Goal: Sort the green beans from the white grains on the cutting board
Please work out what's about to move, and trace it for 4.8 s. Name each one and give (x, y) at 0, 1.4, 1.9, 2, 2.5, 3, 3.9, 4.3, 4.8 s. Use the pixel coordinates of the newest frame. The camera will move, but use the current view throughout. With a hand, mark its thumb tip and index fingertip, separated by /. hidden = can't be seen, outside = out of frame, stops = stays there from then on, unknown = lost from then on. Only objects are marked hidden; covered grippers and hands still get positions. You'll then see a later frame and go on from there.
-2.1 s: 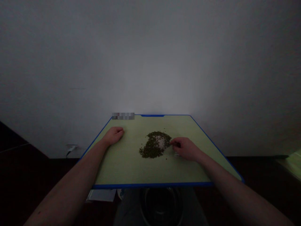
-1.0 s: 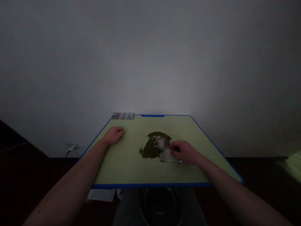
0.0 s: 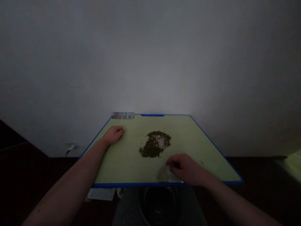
clear plastic protractor: (169, 175) (171, 155) (169, 152) (168, 152) (169, 153) (167, 153) (165, 156) (165, 154) (162, 160)
right hand: (173, 169)/(167, 169) (174, 152)/(169, 151) (174, 150)/(169, 149) (173, 150)/(168, 149) (174, 150)/(169, 149) (172, 149)/(167, 148) (169, 152)/(163, 150) (170, 151)/(164, 150) (166, 156)/(159, 155)

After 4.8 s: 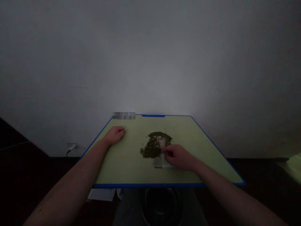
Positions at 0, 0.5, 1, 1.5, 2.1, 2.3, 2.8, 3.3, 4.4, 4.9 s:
clear plastic protractor: (164, 161) (165, 174) (167, 176) (161, 171) (163, 177) (167, 175) (170, 154) (163, 159) (170, 174) (167, 157)
right hand: (168, 157)/(161, 156) (169, 167)/(162, 166) (173, 169)/(166, 168) (166, 166)/(159, 163) (168, 170)/(161, 169) (173, 168)/(166, 167) (175, 151)/(170, 148) (168, 155)/(162, 154) (175, 169)/(168, 167) (170, 155)/(165, 152)

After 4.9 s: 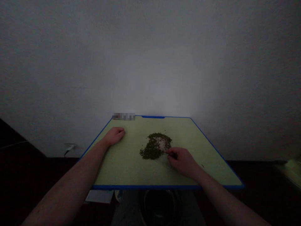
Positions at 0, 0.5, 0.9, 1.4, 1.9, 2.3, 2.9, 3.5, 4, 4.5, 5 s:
clear plastic protractor: (167, 159) (163, 153) (161, 157) (170, 159) (169, 153) (170, 162) (169, 167) (170, 170) (172, 179) (172, 181) (168, 166)
right hand: (170, 157)/(165, 153) (168, 152)/(162, 149) (168, 156)/(162, 154) (176, 157)/(170, 155) (175, 152)/(169, 151) (177, 159)/(170, 156) (174, 165)/(169, 162) (174, 169)/(167, 161) (175, 175)/(169, 169) (174, 177)/(168, 171) (173, 165)/(167, 159)

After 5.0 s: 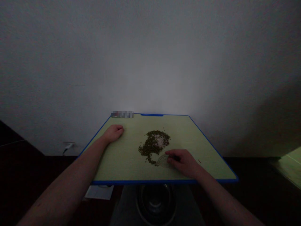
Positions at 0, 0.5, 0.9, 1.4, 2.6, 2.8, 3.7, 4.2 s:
clear plastic protractor: (166, 161) (164, 169) (165, 172) (165, 168) (165, 173) (166, 173) (163, 155) (162, 159)
right hand: (170, 159)/(165, 154) (169, 167)/(163, 162) (169, 171)/(162, 166) (169, 166)/(164, 161) (169, 169)/(162, 164) (169, 170)/(163, 165) (167, 154)/(162, 149) (168, 157)/(162, 153)

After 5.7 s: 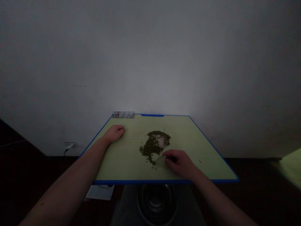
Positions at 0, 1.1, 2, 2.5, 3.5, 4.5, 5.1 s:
clear plastic protractor: (162, 162) (163, 164) (162, 172) (163, 157) (162, 167) (166, 173) (164, 171)
right hand: (168, 160)/(163, 156) (167, 163)/(162, 158) (166, 169)/(159, 165) (168, 158)/(164, 153) (167, 165)/(161, 160) (170, 170)/(164, 166) (169, 168)/(163, 164)

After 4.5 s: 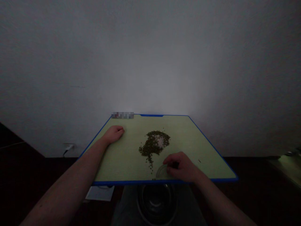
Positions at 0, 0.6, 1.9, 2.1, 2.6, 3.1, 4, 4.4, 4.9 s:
clear plastic protractor: (166, 173) (164, 170) (158, 161) (157, 163) (158, 172) (159, 174) (152, 171) (156, 170) (155, 158)
left hand: (123, 131)/(120, 135) (123, 131)/(120, 136) (125, 128)/(122, 133) (126, 127)/(125, 133) stops
right hand: (170, 169)/(164, 166) (168, 168)/(162, 163) (162, 160)/(156, 155) (160, 162)/(155, 156) (161, 168)/(155, 163) (163, 170)/(157, 166) (154, 166)/(148, 164) (159, 165)/(153, 162) (158, 155)/(153, 152)

